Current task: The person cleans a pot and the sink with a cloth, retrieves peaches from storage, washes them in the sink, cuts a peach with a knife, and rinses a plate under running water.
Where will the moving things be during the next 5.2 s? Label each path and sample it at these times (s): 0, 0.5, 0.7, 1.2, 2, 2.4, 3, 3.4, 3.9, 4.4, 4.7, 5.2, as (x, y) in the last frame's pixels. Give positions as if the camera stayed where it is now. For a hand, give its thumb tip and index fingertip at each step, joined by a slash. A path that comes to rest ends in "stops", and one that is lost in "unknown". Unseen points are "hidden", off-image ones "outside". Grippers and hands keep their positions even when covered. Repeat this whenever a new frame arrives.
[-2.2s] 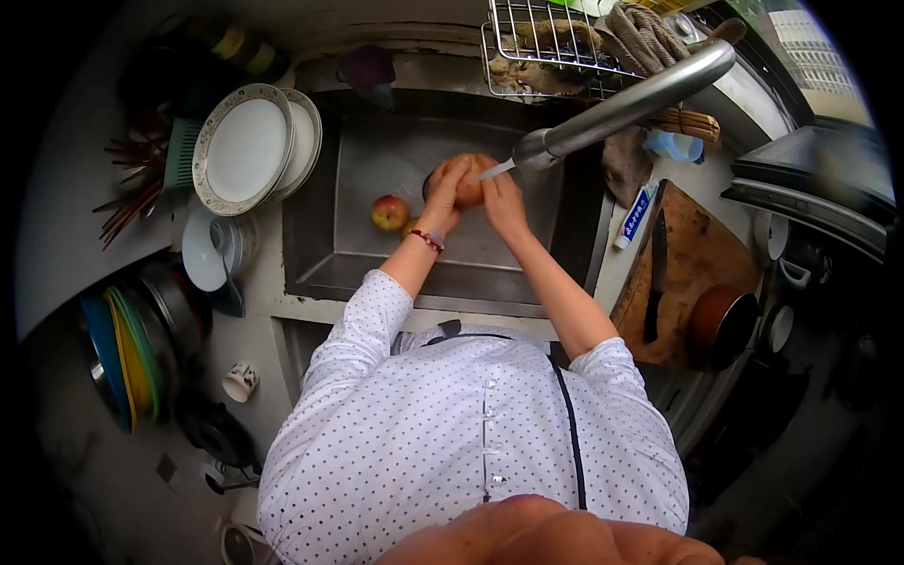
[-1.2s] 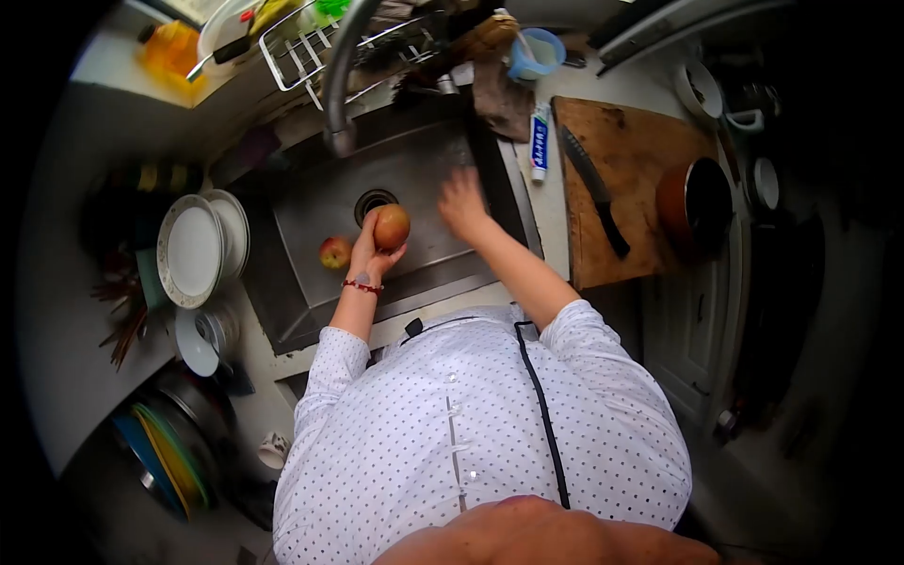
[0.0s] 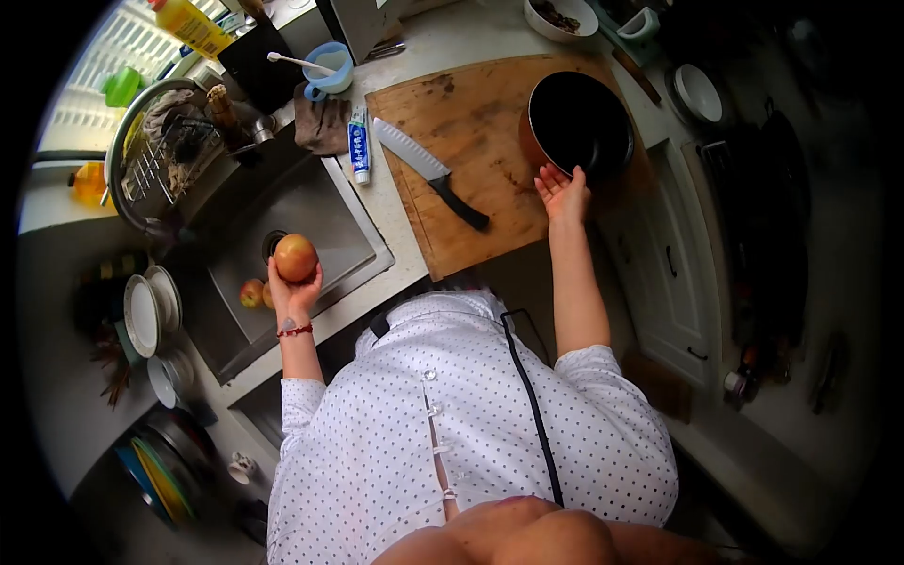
large red-yellow peach: (295, 257) (303, 259) (299, 259) (264, 269) (262, 263) (259, 266) (261, 273) (257, 261) (265, 272) (251, 262) (259, 258) (268, 263)
black-handled kitchen knife: (431, 171) (431, 171) (421, 161) (338, 175) (300, 210) (295, 210) (306, 190) (298, 212) (288, 195) (297, 191) (286, 212) (287, 187)
orange pot with black interior: (575, 129) (579, 93) stops
left hand: (268, 257)/(289, 254) (276, 266)/(293, 254) (277, 270)/(286, 251) (230, 285)/(269, 257) (281, 282)/(239, 254) (236, 293)/(239, 248) (268, 299)/(253, 253) (269, 279)/(246, 252) (249, 296)/(257, 249) (248, 283)/(249, 245) (250, 278)/(249, 246) (257, 280)/(254, 247)
right hand: (579, 164)/(554, 165) (492, 171)/(499, 157) (444, 205)/(447, 178) (355, 226)/(354, 219) (283, 249)/(283, 240) (275, 254)/(278, 244) (304, 248)/(304, 229) (284, 267)/(291, 241) (284, 262)/(286, 232) (291, 222)/(295, 227) (282, 244)/(284, 248) (281, 230)/(284, 233)

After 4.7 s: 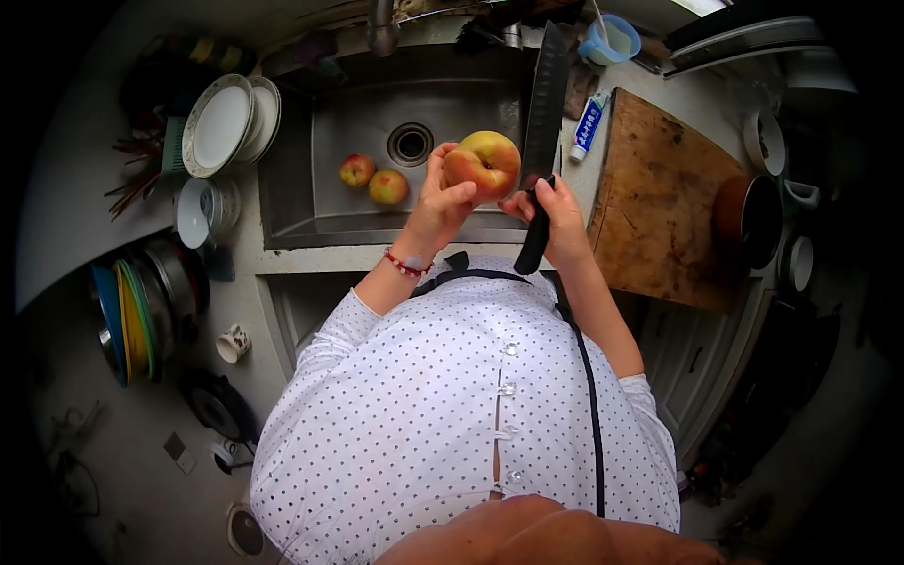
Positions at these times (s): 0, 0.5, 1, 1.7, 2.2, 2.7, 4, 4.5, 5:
large red-yellow peach: (482, 167) (492, 181) (467, 163) (461, 165) (462, 165) (461, 167) (480, 171) (474, 176) (471, 182)
black-handled kitchen knife: (541, 147) (562, 129) (556, 132) (511, 146) (510, 145) (505, 146) (560, 167) (625, 201) (628, 200)
left hand: (469, 185)/(464, 142) (475, 191)/(472, 148) (468, 184)/(458, 144) (480, 204)/(448, 136) (494, 205)/(447, 136) (495, 207)/(447, 137) (473, 188)/(470, 148) (475, 205)/(458, 147) (476, 210)/(456, 149)
right hand: (536, 181)/(526, 182) (550, 169)/(541, 170) (550, 161)/(536, 167) (502, 194)/(506, 185) (487, 200)/(504, 184) (485, 203)/(502, 184) (552, 192)/(551, 184) (611, 211)/(613, 215) (620, 213)/(620, 214)

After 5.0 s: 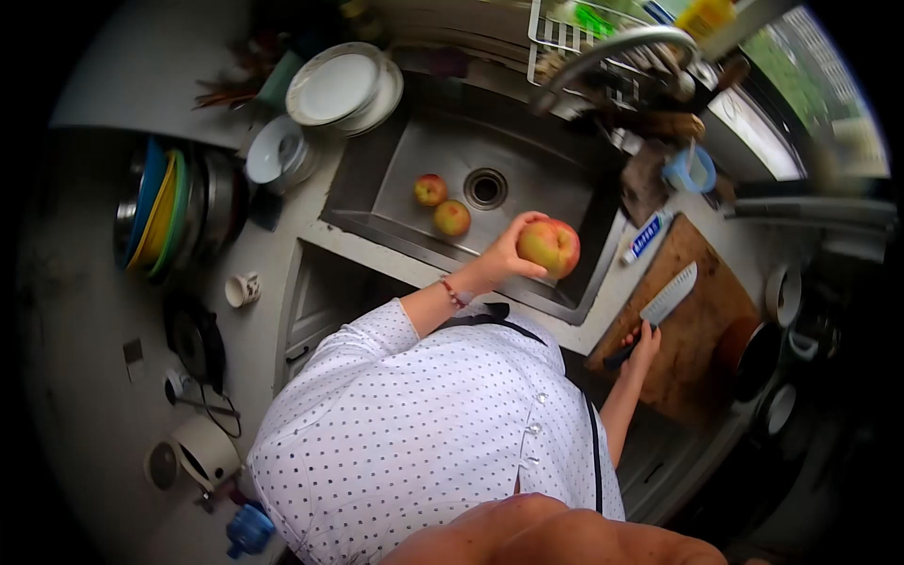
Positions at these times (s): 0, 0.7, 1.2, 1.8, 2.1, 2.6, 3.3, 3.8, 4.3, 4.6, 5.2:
large red-yellow peach: (547, 249) (534, 242) (534, 245) (538, 246) (539, 246) (537, 244) (542, 226) (545, 236) (546, 238) stops
black-handled kitchen knife: (654, 311) (661, 321) (652, 310) (629, 278) (621, 270) (618, 265) (580, 228) (587, 229) (580, 239) stops
left hand: (543, 274)/(544, 216) (533, 268)/(534, 214) (527, 269)/(535, 220) (530, 269)/(538, 221) (533, 268)/(539, 220) (530, 263)/(537, 218) (533, 230)/(541, 203) (539, 258)/(548, 207) unknown
right hand: (644, 319)/(643, 321) (652, 322)/(653, 324) (647, 315)/(645, 317) (620, 294)/(619, 291) (612, 289)/(611, 286) (605, 286)/(605, 283) (572, 256)/(570, 245) (580, 264)/(583, 256) (582, 274)/(589, 262) (578, 277)/(580, 269) (576, 277)/(576, 270)

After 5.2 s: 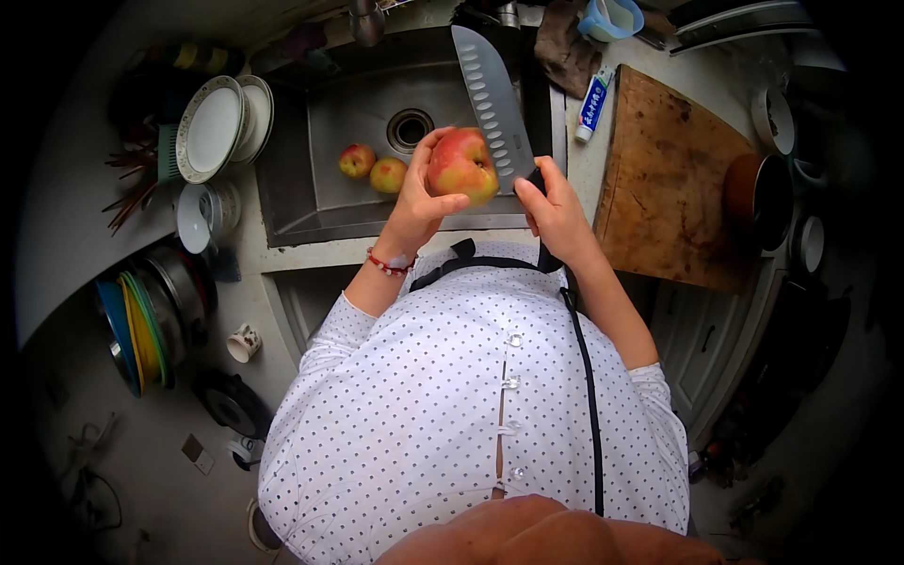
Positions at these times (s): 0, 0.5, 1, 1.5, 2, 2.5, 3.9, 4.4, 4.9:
left hand: (468, 200)/(454, 131) (468, 197)/(453, 128) (470, 197)/(454, 129) (467, 189)/(446, 122) (471, 190)/(446, 125) (478, 194)/(440, 125) (503, 208)/(442, 124) (483, 201)/(441, 125) (492, 206)/(445, 127)
right hand: (517, 187)/(518, 178) (519, 194)/(521, 183) (518, 191)/(514, 186) (515, 187)/(515, 191) (515, 186)/(514, 184) (515, 179)/(510, 178) (488, 192)/(503, 172) stops

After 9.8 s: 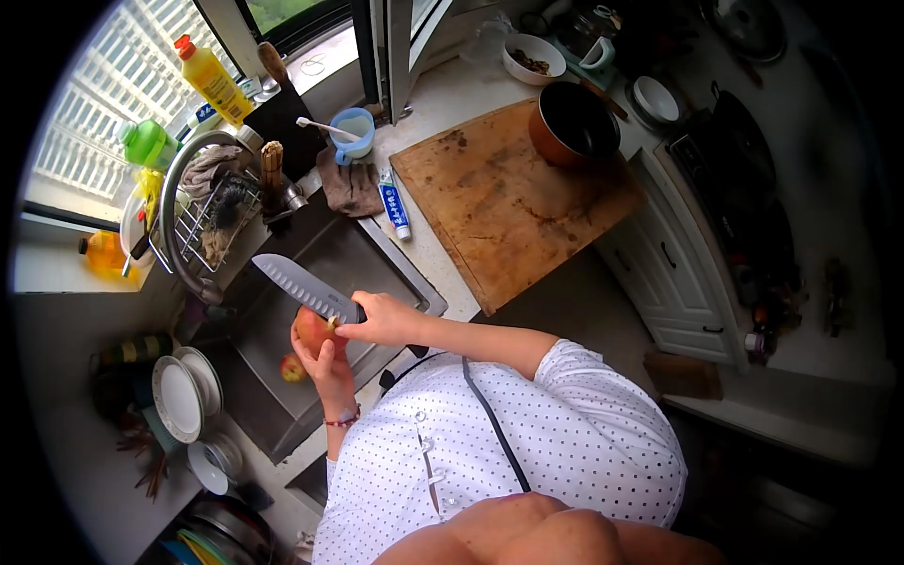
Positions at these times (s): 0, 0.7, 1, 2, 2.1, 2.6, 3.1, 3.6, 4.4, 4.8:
large red-yellow peach: (316, 332) (314, 341) (298, 355) (273, 360) (272, 359) (272, 364) (292, 382) (333, 385) (344, 392) (349, 357)
black-handled kitchen knife: (328, 302) (338, 298) (340, 296) (338, 294) (340, 291) (339, 299) (359, 297) (351, 294) (349, 299) (373, 295)
left hand: (326, 343)/(298, 317) (334, 346)/(297, 336) (315, 358)/(283, 351) (280, 368)/(266, 350) (279, 367)/(267, 350) (283, 371)/(264, 355) (282, 396)/(285, 366) (319, 407)/(326, 366) (334, 413)/(332, 373) (333, 377)/(339, 349)
right hand: (341, 334)/(355, 314) (353, 328)/(362, 318) (356, 323)/(365, 314) (343, 311)/(359, 303) (346, 310)/(362, 300) (347, 321)/(359, 297) (356, 305)/(364, 286) (365, 303)/(378, 292) (366, 310)/(375, 299) (387, 306)/(389, 287)

